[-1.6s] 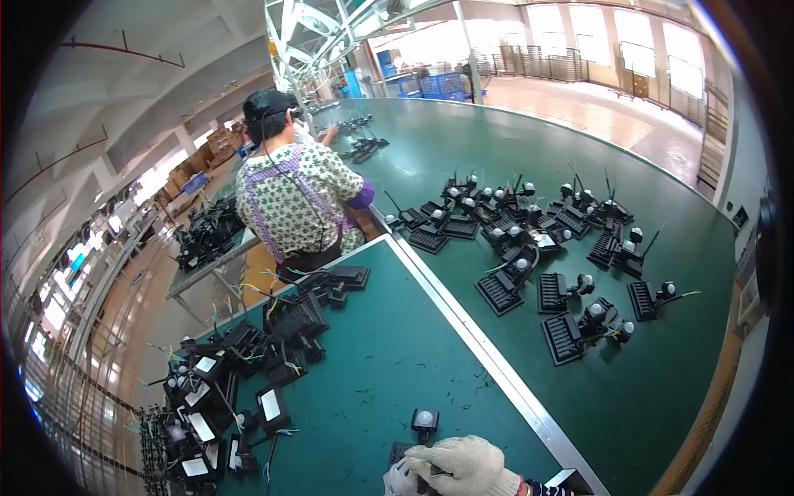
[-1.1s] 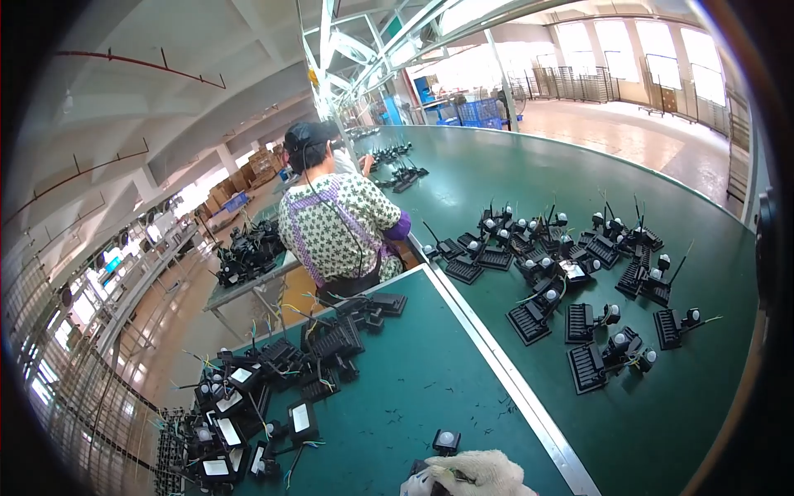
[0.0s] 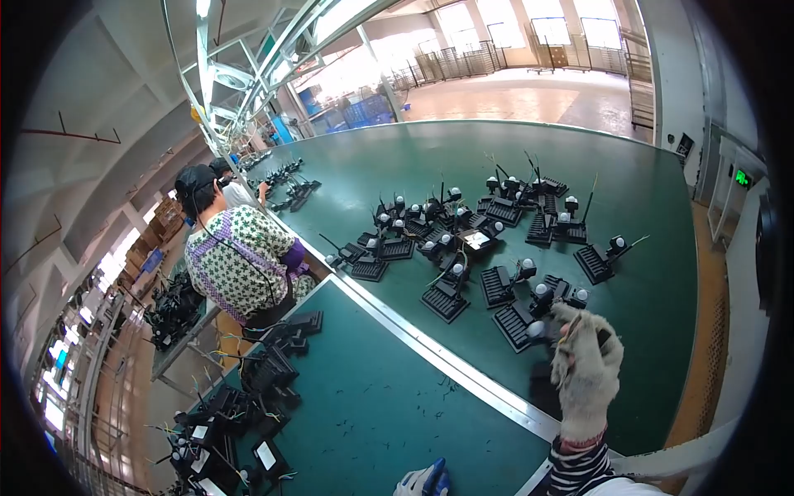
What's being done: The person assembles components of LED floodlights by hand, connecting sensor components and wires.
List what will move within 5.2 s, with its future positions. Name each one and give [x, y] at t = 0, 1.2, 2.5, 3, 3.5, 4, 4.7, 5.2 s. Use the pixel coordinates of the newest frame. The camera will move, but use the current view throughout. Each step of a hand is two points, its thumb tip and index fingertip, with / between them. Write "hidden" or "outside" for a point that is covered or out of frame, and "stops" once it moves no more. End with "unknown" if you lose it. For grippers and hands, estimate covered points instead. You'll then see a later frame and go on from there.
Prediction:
black LED floodlight with sensor: [552, 372] [532, 307] [415, 267] [449, 260] stops
black LED floodlight with sensor: [268, 458] [268, 458] [268, 458] [265, 455] [319, 454] [369, 463] [368, 462] [381, 465]
black LED floodlight with sensor: [246, 484] [246, 484] [246, 484] [246, 484] outside [290, 494] stops
left hand: [442, 484]/[438, 463] [436, 478]/[433, 461] [380, 474]/[363, 456] [269, 465]/[251, 477] [321, 473]/[307, 476] [364, 487]/[378, 472] [377, 486]/[378, 472] [376, 485]/[383, 481]
right hand: [582, 317]/[560, 317] [512, 337]/[522, 306] [427, 271]/[433, 250] [454, 297]/[449, 298] [358, 426]/[363, 426] [362, 455]/[345, 433] [368, 450]/[361, 428] [373, 442]/[359, 425]

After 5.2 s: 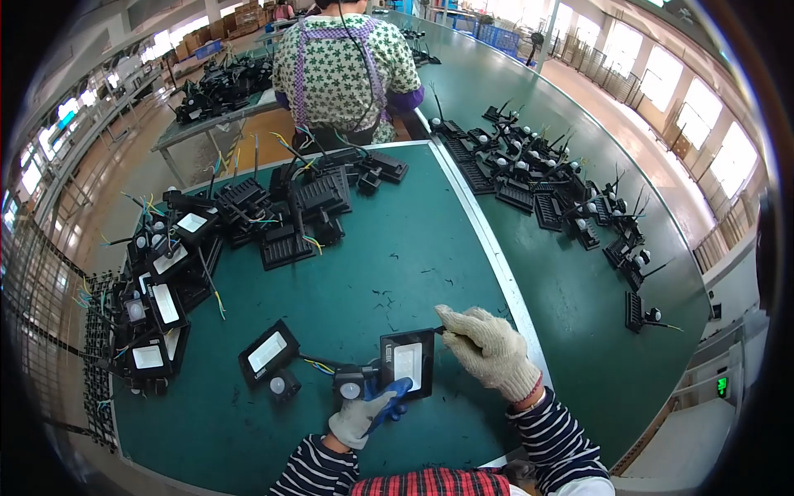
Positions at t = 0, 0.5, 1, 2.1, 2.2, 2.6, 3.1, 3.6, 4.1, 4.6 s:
black LED floodlight with sensor: [407, 365] [408, 367] [416, 376] [425, 377] [442, 357] [409, 350] [402, 356] [408, 364] [420, 393] [418, 399]
small thin metal trimming blade: [442, 331] [448, 336] [430, 338] hidden hidden hidden [457, 345] [432, 351] hidden hidden
left hand: [402, 388]/[404, 385] [400, 392]/[399, 373] [414, 390]/[407, 377] [379, 373]/[377, 342] [349, 355]/[345, 327] [411, 375]/[408, 350] [401, 376]/[402, 363] [410, 381]/[407, 357] [421, 388]/[423, 372] [418, 391]/[423, 369]
right hand: [448, 338]/[443, 312] [455, 344]/[449, 318] [439, 348]/[431, 321] [461, 368]/[458, 330] [484, 343]/[476, 318] [448, 357]/[444, 336] [458, 353]/[465, 331] [418, 347]/[424, 325] [421, 374]/[420, 345] [417, 387]/[411, 361]

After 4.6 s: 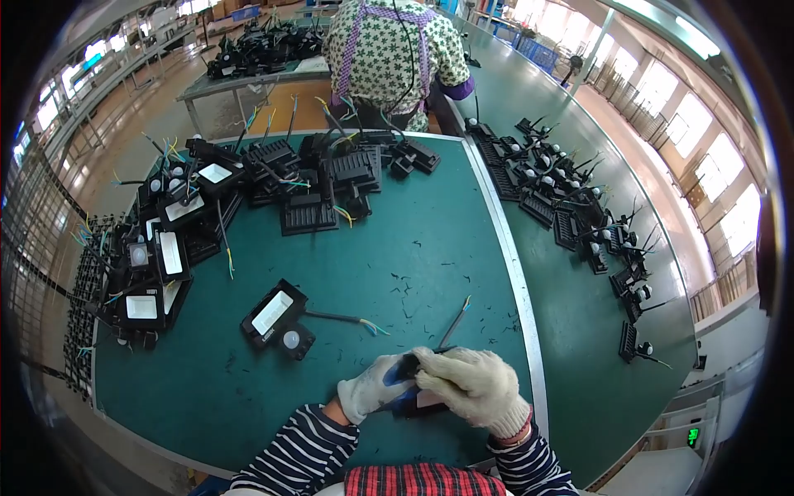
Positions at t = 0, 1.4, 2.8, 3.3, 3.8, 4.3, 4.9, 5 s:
black LED floodlight with sensor: [424, 389] [440, 363] [441, 363] [430, 364] [432, 362] [427, 358] [514, 340] [565, 326]
left hand: [427, 381]/[432, 360] [448, 376]/[452, 349] [482, 377]/[478, 340] [469, 373]/[474, 352] [462, 378]/[467, 349] [460, 368]/[454, 354] [371, 370]/[358, 336] [306, 333]/[278, 299]
right hand: [434, 376]/[432, 349] [451, 354]/[449, 317] [500, 354]/[498, 329] [489, 369]/[485, 351] [481, 370]/[483, 336] [466, 380]/[469, 338] [634, 303]/[625, 287] [652, 299]/[647, 282]

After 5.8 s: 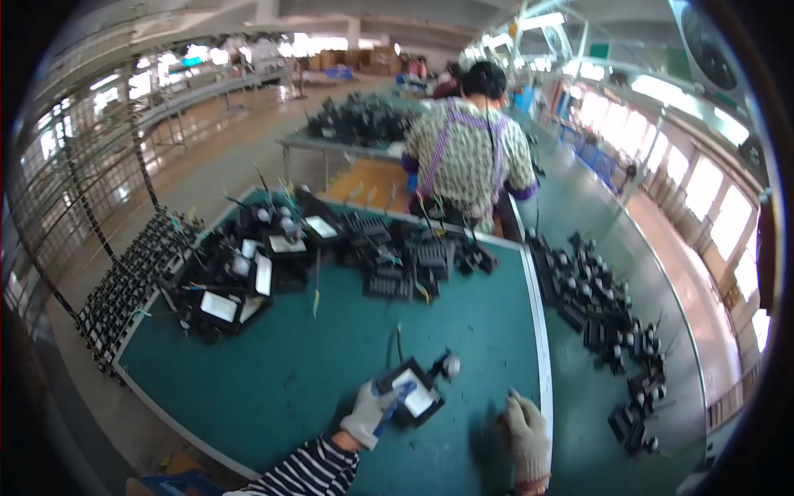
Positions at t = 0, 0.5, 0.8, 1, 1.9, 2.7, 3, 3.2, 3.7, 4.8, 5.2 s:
black LED floodlight with sensor: [413, 393] [451, 405] [445, 399] [445, 397] [447, 426] [431, 435] [464, 395] [439, 399] [417, 392] [446, 419] [455, 428]
small thin metal trimming blade: hidden [478, 406] [474, 394] hidden hidden [456, 411] [508, 388] [499, 397] [477, 414] [491, 390] [491, 386]
left hand: [407, 389]/[405, 373] [445, 411]/[441, 395] [444, 411]/[442, 392] [442, 406]/[442, 386] [446, 428]/[453, 391] [430, 395]/[436, 395] [446, 425]/[454, 398] [428, 431]/[443, 412] [396, 412]/[416, 404] [433, 442]/[439, 415] [430, 456]/[448, 436]
right hand: [516, 403]/[510, 397] [470, 404]/[480, 390] [465, 390]/[474, 375] [459, 394]/[468, 376] [456, 405]/[467, 386] [446, 421]/[458, 402] [492, 388]/[483, 385] [465, 398]/[461, 394] [472, 413]/[485, 395] [494, 397]/[496, 378] [492, 395]/[496, 374]

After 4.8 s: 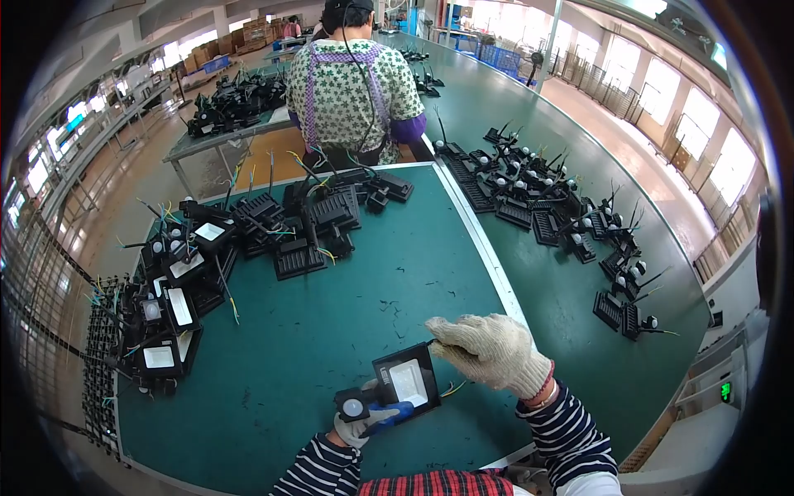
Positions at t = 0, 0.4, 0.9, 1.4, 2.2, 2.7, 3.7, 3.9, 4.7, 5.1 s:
black LED floodlight with sensor: [407, 382] [424, 387] [423, 389] [382, 346] [423, 375] [415, 377] [421, 386] [409, 388] [406, 388] [427, 376]
small thin metal trimming blade: [433, 343] [427, 344] [399, 367] [411, 365] [430, 363] [451, 369] [486, 379] hidden hidden hidden
left hand: [403, 412]/[400, 379] [407, 425]/[417, 398] [408, 423]/[418, 402] [388, 389]/[396, 370] [413, 398]/[408, 355] [408, 386]/[398, 346] [447, 402]/[447, 368] [439, 388]/[438, 373] [437, 392]/[431, 380] [442, 400]/[436, 369]
right hand: [439, 352]/[435, 327] [430, 354]/[428, 327] [404, 378]/[400, 348] [419, 391]/[410, 356] [426, 384]/[413, 344] [434, 371]/[422, 330] [481, 388]/[478, 361] [457, 378]/[454, 356] [452, 379]/[448, 363] [496, 331]/[484, 345]

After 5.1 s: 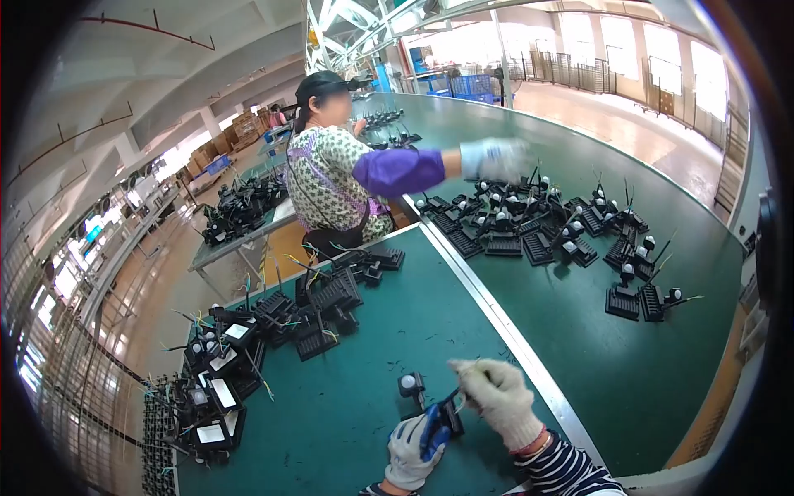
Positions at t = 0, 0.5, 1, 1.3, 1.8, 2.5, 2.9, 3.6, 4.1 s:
black LED floodlight with sensor: [443, 419] [569, 308] [578, 312] stops
bunch of black wired floodlights: [208, 402] [208, 402] [208, 402] [208, 402] [235, 413] [238, 433] [312, 431] [305, 439] [299, 401]
left hand: [447, 438]/[433, 412] [438, 441]/[422, 412] [316, 438]/[290, 419] [190, 422]/[153, 417] [166, 388]/[164, 389] [180, 400]/[194, 399] [233, 376]/[239, 372] [389, 449]/[366, 409] [378, 423]/[364, 399]
right hand: [464, 371]/[457, 385] [576, 260]/[573, 258] [472, 371]/[471, 350] [448, 395]/[449, 371] [459, 391]/[459, 373] [446, 391]/[448, 374] [448, 391]/[445, 373] [455, 382]/[453, 367] [500, 343]/[486, 344]

